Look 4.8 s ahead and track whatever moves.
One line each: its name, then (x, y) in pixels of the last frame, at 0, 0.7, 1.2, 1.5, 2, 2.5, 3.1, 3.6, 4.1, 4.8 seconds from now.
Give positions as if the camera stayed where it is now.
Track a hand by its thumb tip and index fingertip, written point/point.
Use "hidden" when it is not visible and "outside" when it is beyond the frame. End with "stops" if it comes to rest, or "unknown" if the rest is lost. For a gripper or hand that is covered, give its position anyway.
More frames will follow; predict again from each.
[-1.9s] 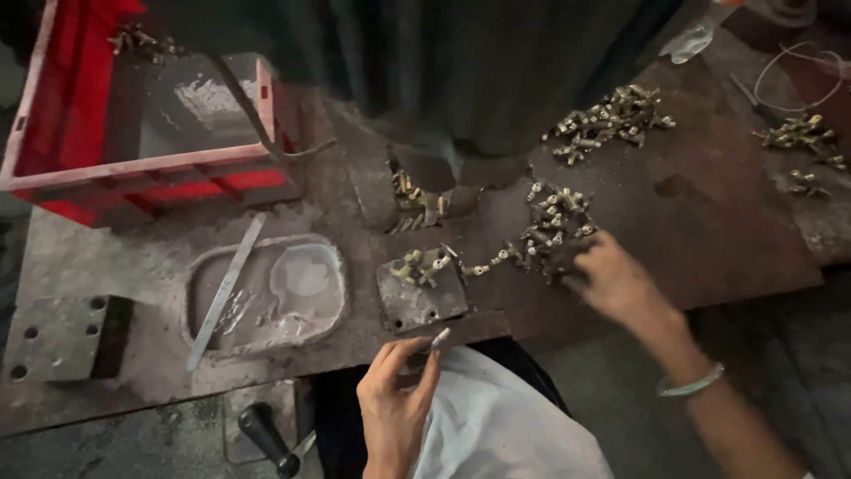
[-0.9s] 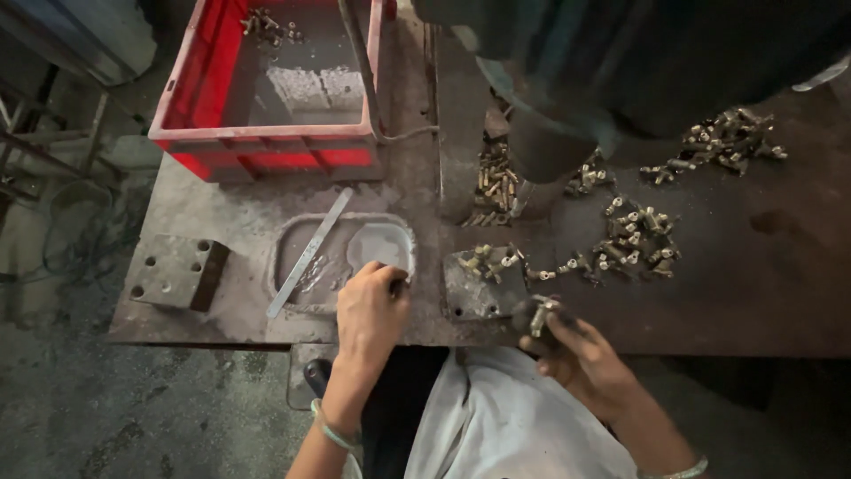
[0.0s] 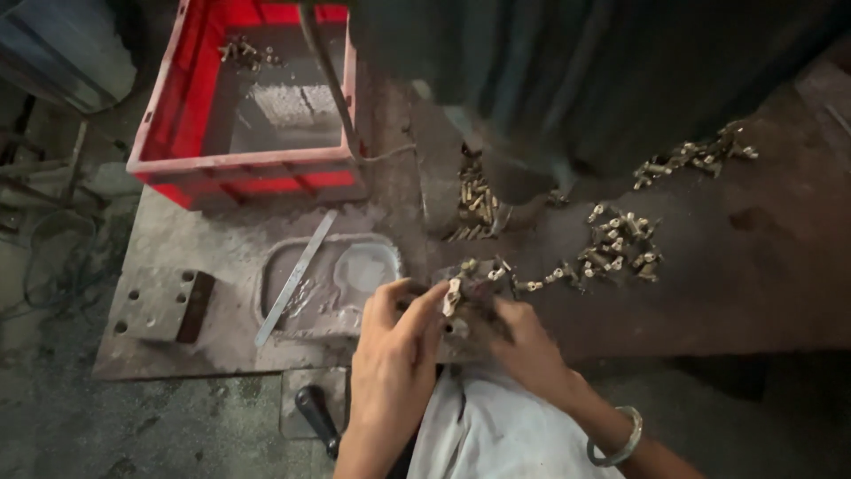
dark rag: (484, 306) (521, 239) (516, 235) (523, 233) (523, 239) (519, 232) (521, 234) (520, 234) (517, 235) (526, 253)
brass valve fitting: (452, 297) (494, 229) (489, 223) (496, 222) (498, 228) (492, 225) (494, 225) (494, 224) (490, 224) hidden
brass valve fitting: (467, 269) (467, 269) (467, 269) (477, 269) (482, 271) hidden hidden (445, 281) (459, 326) (504, 227)
left hand: (434, 320)/(441, 285) (471, 394)/(461, 359) (470, 303)/(486, 267) (480, 312)/(501, 288) (473, 301)/(465, 262) (472, 288)/(476, 269) (470, 294)/(474, 268) (444, 290)/(435, 270) (453, 333)/(443, 308) (481, 274)/(476, 245)
right hand: (460, 318)/(461, 309) (495, 245)/(481, 249) (495, 247)/(486, 241) (501, 242)/(495, 239) (500, 243)/(492, 241) (496, 249)/(490, 244) (504, 237)/(495, 235) (497, 242)/(487, 236) (492, 243)/(481, 239) (499, 260)/(494, 251)

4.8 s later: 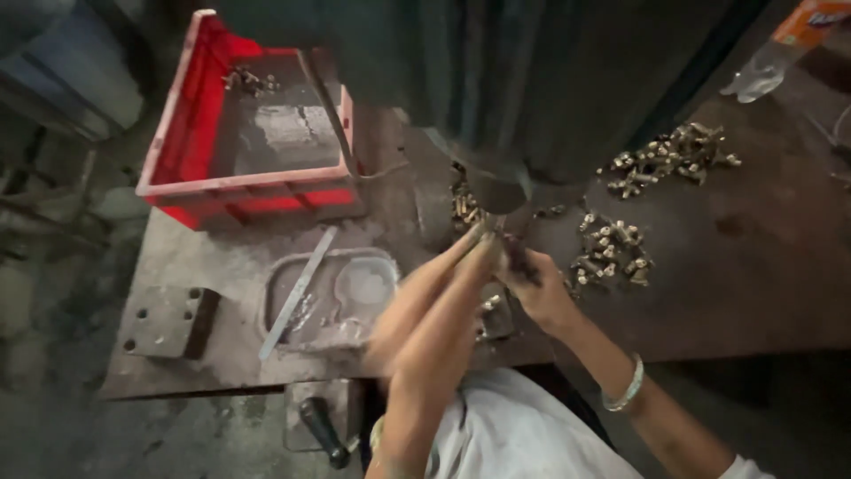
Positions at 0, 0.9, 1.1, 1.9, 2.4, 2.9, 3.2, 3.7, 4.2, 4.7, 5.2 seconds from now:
dark rag: (519, 261) hidden hidden (510, 260) (513, 245) (514, 243) (505, 244) (510, 223) (516, 227) (510, 229) (507, 244)
thin applicator stick: hidden hidden (504, 277) (504, 277) (504, 277) (504, 277) (504, 277) (504, 277) (504, 277) (441, 294) (366, 313)
brass valve fitting: hidden (499, 276) (457, 285) stops
brass valve fitting: (489, 305) (489, 305) (489, 305) (481, 246) (488, 240) (489, 241) (481, 246) (486, 233) (494, 237) (483, 235) (479, 240)
brass valve fitting: hidden hidden hidden hidden hidden hidden (536, 337) (551, 340) (482, 314) (475, 308) (475, 308)
left hand: (467, 280)/(460, 252) (459, 314)/(461, 286) (461, 361)/(463, 341) (481, 258)/(454, 233) (457, 268)/(436, 242) (586, 284)/(585, 276) (529, 348)/(533, 334) (537, 347)/(543, 333) (479, 328)/(482, 299) (539, 322)/(536, 305) (364, 326)/(369, 315)
right hand: (492, 268)/(487, 259) (505, 292)/(500, 281) (514, 373)/(525, 356) (490, 273)/(482, 257) (493, 258)/(484, 250) (490, 251)/(480, 253) (487, 252)/(477, 252) (492, 249)/(479, 247) (498, 247)/(483, 249) (493, 254)/(481, 253) (488, 255)/(477, 252)

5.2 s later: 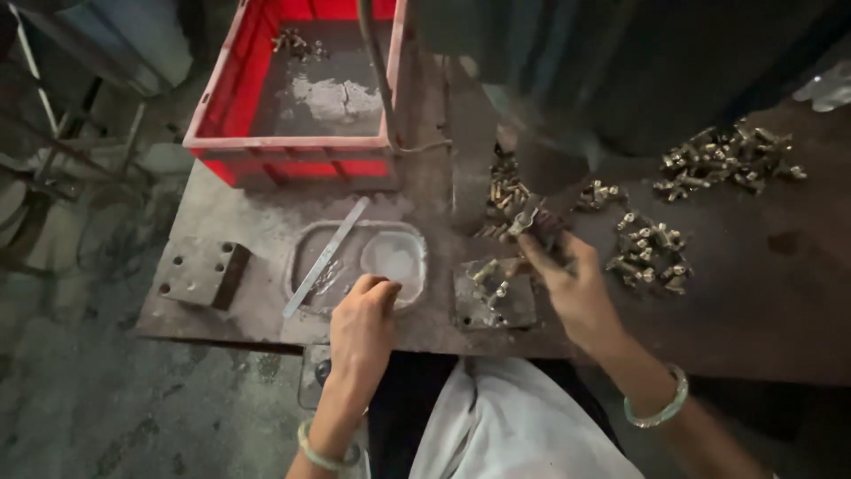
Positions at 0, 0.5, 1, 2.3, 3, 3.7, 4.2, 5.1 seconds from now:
dark rag: (548, 232) (551, 232) (549, 226) (552, 234) (552, 237) (561, 241) (553, 252) (538, 270)
thin applicator stick: (395, 285) (405, 287) (481, 308) hidden hidden hidden hidden hidden
brass valve fitting: (484, 273) (484, 273) (484, 273) (471, 287) (476, 311) hidden hidden hidden
brass valve fitting: (521, 222) (523, 225) (523, 224) (523, 228) (523, 230) (534, 231) (511, 295) (498, 278)
left hand: (392, 296)/(398, 286) (398, 292)/(400, 283) (481, 328)/(476, 312) (473, 297)/(471, 280) (476, 318)/(467, 293) (478, 278)/(484, 239) (472, 306)/(480, 282) (521, 281)/(513, 254)
right hand: (527, 240)/(515, 237) (534, 240)/(524, 234) (529, 237)/(516, 234) (530, 244)/(516, 238) (533, 244)/(522, 242) (537, 250)/(527, 247) (520, 305)/(518, 283) (523, 295)/(524, 266)

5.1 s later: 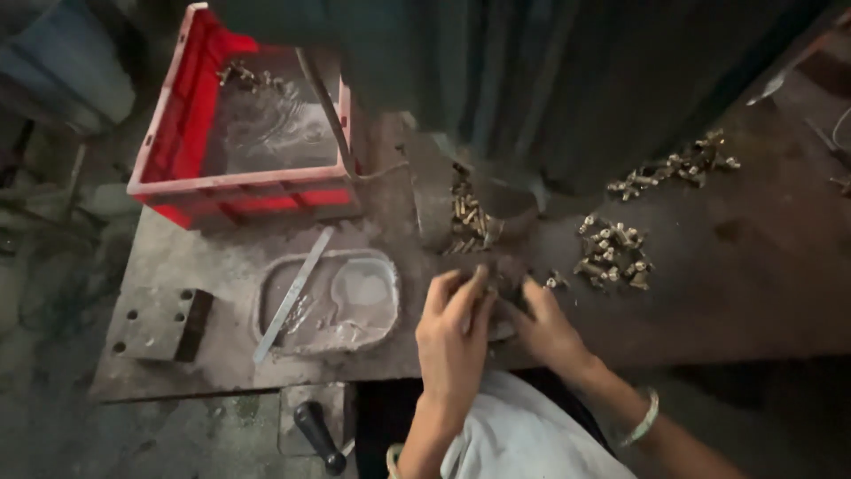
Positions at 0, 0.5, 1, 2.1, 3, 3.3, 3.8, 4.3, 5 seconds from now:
dark rag: (508, 282) (515, 259) (511, 252) (514, 233) (517, 255) stops
thin applicator stick: hidden hidden hidden hidden (384, 321) (380, 321) (458, 336) hidden hidden
brass valve fitting: hidden hidden (561, 313) (476, 319) stops
left hand: (491, 298)/(480, 272) (484, 308)/(481, 299) (543, 333)/(547, 306) (540, 318)/(534, 307) (377, 337)/(382, 325) (377, 326)/(378, 315) (459, 360)/(454, 346) (449, 343)/(441, 336) (465, 303)/(456, 288)
right hand: (496, 308)/(494, 279) (487, 262)/(480, 265) (486, 258)/(477, 265) (498, 261)/(486, 249) (495, 260)/(482, 261) (498, 264)/(483, 263) (491, 256)/(481, 255) stops

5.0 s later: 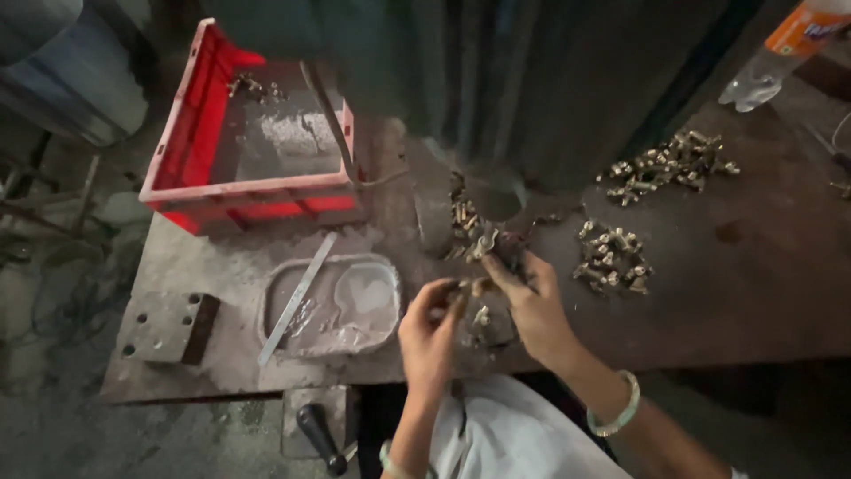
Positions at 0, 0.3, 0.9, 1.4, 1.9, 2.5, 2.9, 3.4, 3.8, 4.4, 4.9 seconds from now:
dark rag: (509, 253) (506, 253) (510, 246) (493, 279) (478, 308) (503, 269) (511, 256) (504, 255) (512, 238) stops
thin applicator stick: hidden hidden hidden hidden hidden hidden hidden hidden (516, 288) (516, 288) (445, 303)
brass valve fitting: (465, 289) (439, 318) (448, 268) hidden hidden hidden hidden hidden hidden hidden hidden
brass valve fitting: (483, 245) (480, 245) (483, 242) (480, 299) (449, 297) stops
brass valve fitting: (480, 319) (480, 319) (480, 319) hidden hidden (477, 252) (480, 248) (475, 257) (477, 254) (478, 247) (487, 241)
brass valve fitting: hidden hidden hidden hidden hidden hidden hidden hidden (540, 352) (507, 333) (479, 317)
left hand: (462, 303)/(453, 288) (439, 329)/(431, 303) (439, 289)/(408, 245) (461, 316)/(451, 288) (396, 316)/(390, 284) (473, 287)/(444, 249) (471, 305)/(454, 267) (563, 296)/(581, 278) (538, 368)/(546, 339) (475, 327)/(477, 295) (551, 368)/(552, 340)
right hand: (487, 261)/(477, 258) (488, 255)/(478, 253) (493, 260)/(481, 257) (508, 318)/(505, 306) (504, 339)/(500, 334) (487, 279)/(478, 265) (493, 265)/(487, 258) (488, 264)/(476, 258) (491, 265)/(476, 259) (497, 262)/(480, 258) (495, 265)/(479, 252)

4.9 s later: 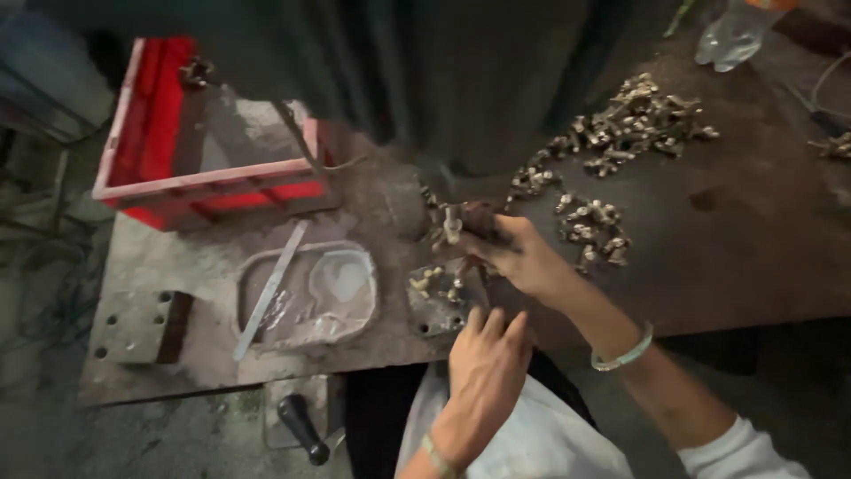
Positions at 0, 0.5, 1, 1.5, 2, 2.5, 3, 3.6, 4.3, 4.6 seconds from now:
dark rag: (481, 222) (479, 238) (477, 238) (473, 238) (472, 241) (477, 236) (478, 243) (480, 248) (483, 252) (481, 326)
thin applicator stick: (410, 289) (338, 308) (357, 319) (430, 312) hidden hidden hidden hidden hidden hidden
brass valve fitting: (425, 281) (425, 281) (425, 281) (425, 281) (426, 282) (427, 284) (423, 308) (406, 257) hidden hidden
brass valve fitting: (451, 225) (445, 231) (442, 234) (440, 236) (441, 235) (445, 229) (447, 239) (451, 237) (454, 247) (419, 285)
left hand: (522, 348)/(522, 321) (341, 319)/(344, 306) (354, 325)/(357, 315) (438, 322)/(428, 316) (446, 316)/(442, 277) (439, 297)/(428, 274) (420, 319)/(408, 292) (402, 279)/(378, 250) (412, 271)/(410, 234) (445, 323)/(437, 302)
right hand: (459, 249)/(443, 236) (456, 251)/(443, 246) (455, 248)/(441, 242) (452, 247)/(440, 244) (451, 248)/(442, 246) (456, 251)/(447, 245) (460, 248)/(447, 244) (466, 263)/(456, 254) (468, 259)/(461, 251) (473, 326)/(467, 307)

